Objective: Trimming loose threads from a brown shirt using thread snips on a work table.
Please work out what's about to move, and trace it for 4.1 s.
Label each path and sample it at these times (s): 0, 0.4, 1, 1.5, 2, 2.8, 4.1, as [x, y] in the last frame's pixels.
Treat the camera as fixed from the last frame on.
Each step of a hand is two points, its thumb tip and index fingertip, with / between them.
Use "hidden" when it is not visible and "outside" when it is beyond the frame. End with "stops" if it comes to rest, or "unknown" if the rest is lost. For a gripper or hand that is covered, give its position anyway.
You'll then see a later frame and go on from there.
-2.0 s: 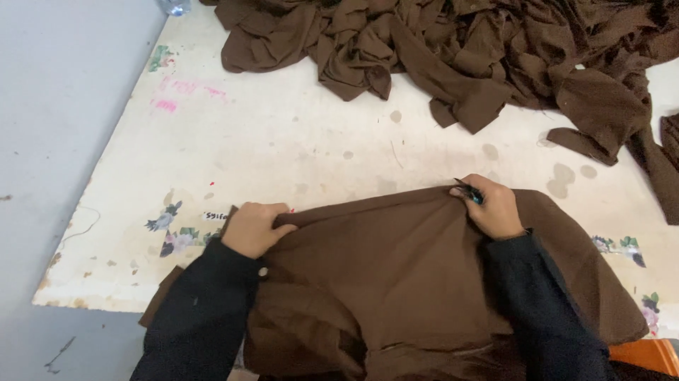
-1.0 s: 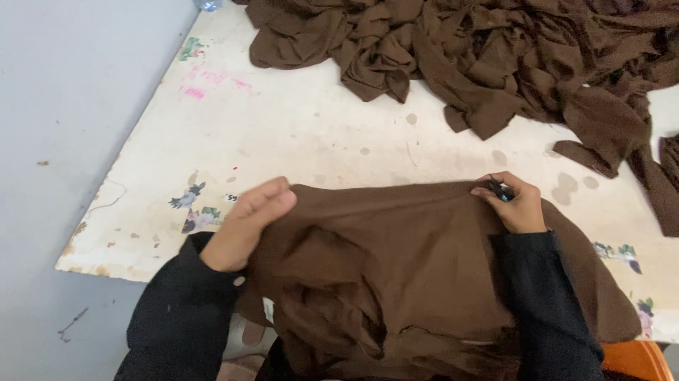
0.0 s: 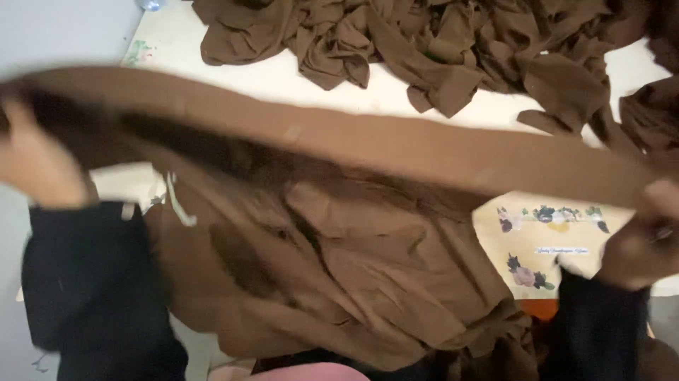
brown button-up shirt: [350, 217] [323, 227] [317, 226] [310, 225] [310, 227] stops
black and teal thread snips: [514, 247] [540, 287] [494, 318] [448, 317] [484, 302] [444, 289] [427, 311]
left hand: [31, 103]/[17, 83] [371, 270]/[385, 263] [400, 245]/[401, 246] [399, 253]/[403, 250] [404, 317]/[406, 306] [394, 302]/[397, 309] [383, 280]/[379, 289]
right hand: [635, 213]/[607, 211] [537, 266]/[526, 258] [483, 284]/[477, 285] [426, 303]/[438, 325] [457, 283]/[465, 306] [431, 294]/[446, 271] [414, 306]/[430, 293]

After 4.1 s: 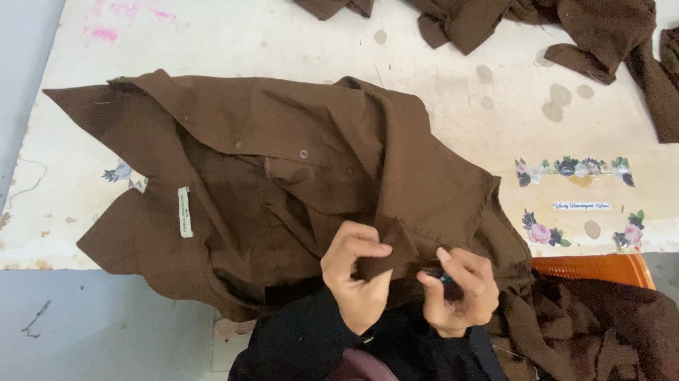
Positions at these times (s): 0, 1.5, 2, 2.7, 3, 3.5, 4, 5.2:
brown button-up shirt: [302, 190] [308, 193] [307, 190] [309, 186] [314, 186] [313, 187] [314, 192] [323, 201]
black and teal thread snips: [440, 276] [433, 257] [508, 313] [509, 288] [453, 266] [433, 265] [440, 282] [453, 278]
left hand: [392, 244]/[388, 255] [414, 258]/[412, 256] [336, 238]/[339, 231] [373, 230]/[386, 212] [397, 243]/[414, 230] [400, 243]/[413, 243] [419, 251]/[427, 259] [394, 254]/[394, 241]
right hand: [425, 270]/[444, 256] [432, 258]/[444, 252] [476, 286]/[486, 277] [480, 275]/[499, 246] [433, 265]/[451, 253] [424, 273]/[428, 259] [423, 265]/[435, 248] [435, 282]/[449, 267]

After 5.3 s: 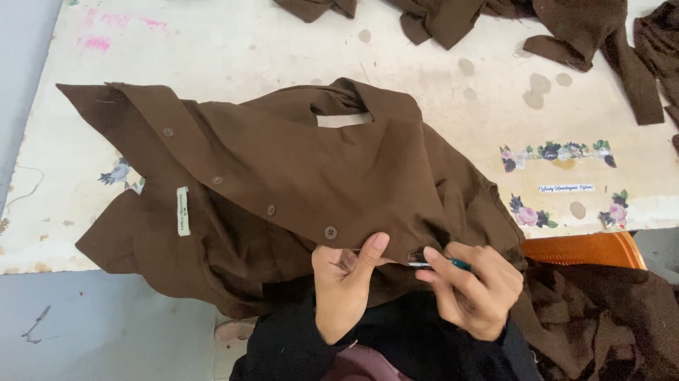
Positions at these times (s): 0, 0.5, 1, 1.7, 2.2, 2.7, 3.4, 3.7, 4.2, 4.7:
black and teal thread snips: [437, 264] [428, 261] [428, 258] [433, 271] [410, 267] [433, 281] [402, 258] [403, 257] [449, 238] [414, 260]
left hand: [382, 236]/[385, 226] [379, 236]/[383, 234] [379, 235]/[383, 245] [393, 241]/[387, 240] [398, 252]/[392, 241] [364, 249]/[377, 246] [361, 239]/[362, 246] [364, 238]/[366, 241] [307, 230]/[275, 205] [359, 242]/[333, 228]
right hand: [419, 269]/[430, 252] [418, 270]/[429, 252] [425, 265]/[434, 249] [425, 277]/[439, 254] [400, 278]/[408, 252] [414, 253]/[415, 250] [394, 265]/[405, 249] [399, 266]/[416, 253] [418, 247]/[447, 208] [397, 266]/[404, 249]

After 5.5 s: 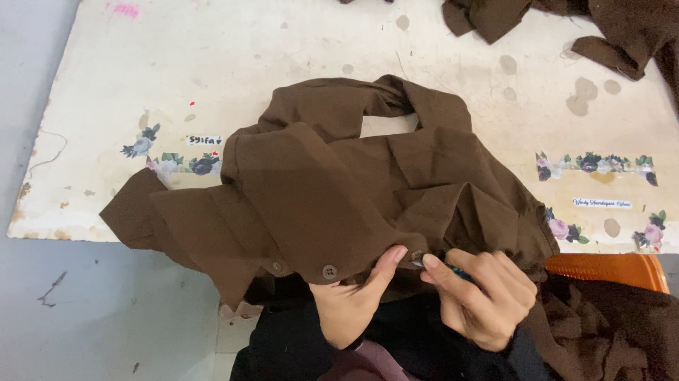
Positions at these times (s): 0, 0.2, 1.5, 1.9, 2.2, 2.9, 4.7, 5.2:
brown button-up shirt: [345, 196] [346, 198] [348, 202] [348, 202] [350, 201] [355, 205] [404, 127] [340, 157]
black and teal thread snips: [437, 265] [445, 291] [404, 274] [408, 272] [405, 273] [442, 274] hidden hidden
left hand: [399, 250]/[363, 228] [402, 252]/[374, 230] [415, 261]/[414, 239] [415, 263]/[415, 240] [415, 265]/[417, 241] [392, 268]/[390, 247] outside unknown
right hand: [426, 269]/[428, 259] [421, 279]/[441, 258] [399, 282]/[403, 264] [401, 279]/[405, 261] [399, 278]/[403, 262] [445, 247]/[421, 239] unknown

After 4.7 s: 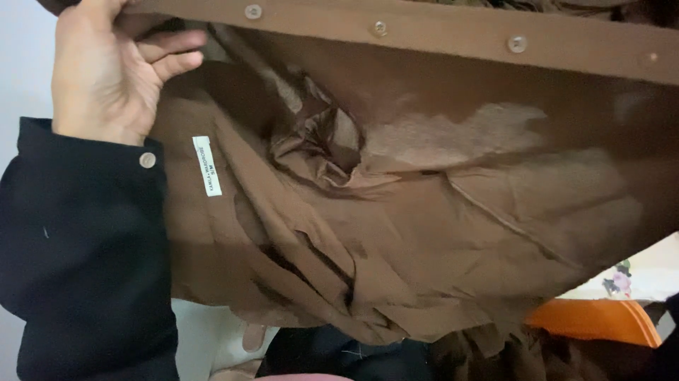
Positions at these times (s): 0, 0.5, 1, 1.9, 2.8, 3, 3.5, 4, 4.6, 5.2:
brown button-up shirt: [382, 180] [337, 212] [318, 226] [329, 197] [355, 173] [346, 164] [349, 170] [347, 170] [343, 173] [341, 147]
black and teal thread snips: hidden hidden hidden [442, 192] [443, 139] [449, 141] [428, 163] [441, 172] [439, 178] [409, 172]

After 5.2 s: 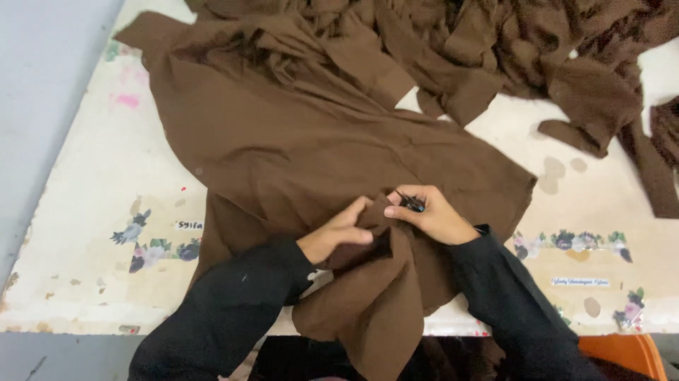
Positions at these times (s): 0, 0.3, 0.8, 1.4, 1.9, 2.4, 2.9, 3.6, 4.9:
black and teal thread snips: [410, 201] [406, 217] [428, 212] [437, 210] [420, 216] [467, 186] [449, 206] [440, 205] [481, 190]
left hand: [383, 239]/[389, 202] [361, 210]/[353, 229] [288, 170]/[298, 167] [256, 155]/[278, 164] [354, 232]/[343, 236] [278, 160]/[289, 176] [267, 145]/[257, 145] [358, 212]/[349, 225] [317, 180]/[305, 209]
right hand: [384, 214]/[385, 208] [372, 229]/[382, 227] [397, 218]/[401, 223] [410, 209]/[408, 211] [416, 206]/[407, 200] [436, 183]/[437, 180] [421, 205]/[423, 214] [408, 209]/[406, 206] [458, 182]/[456, 193]

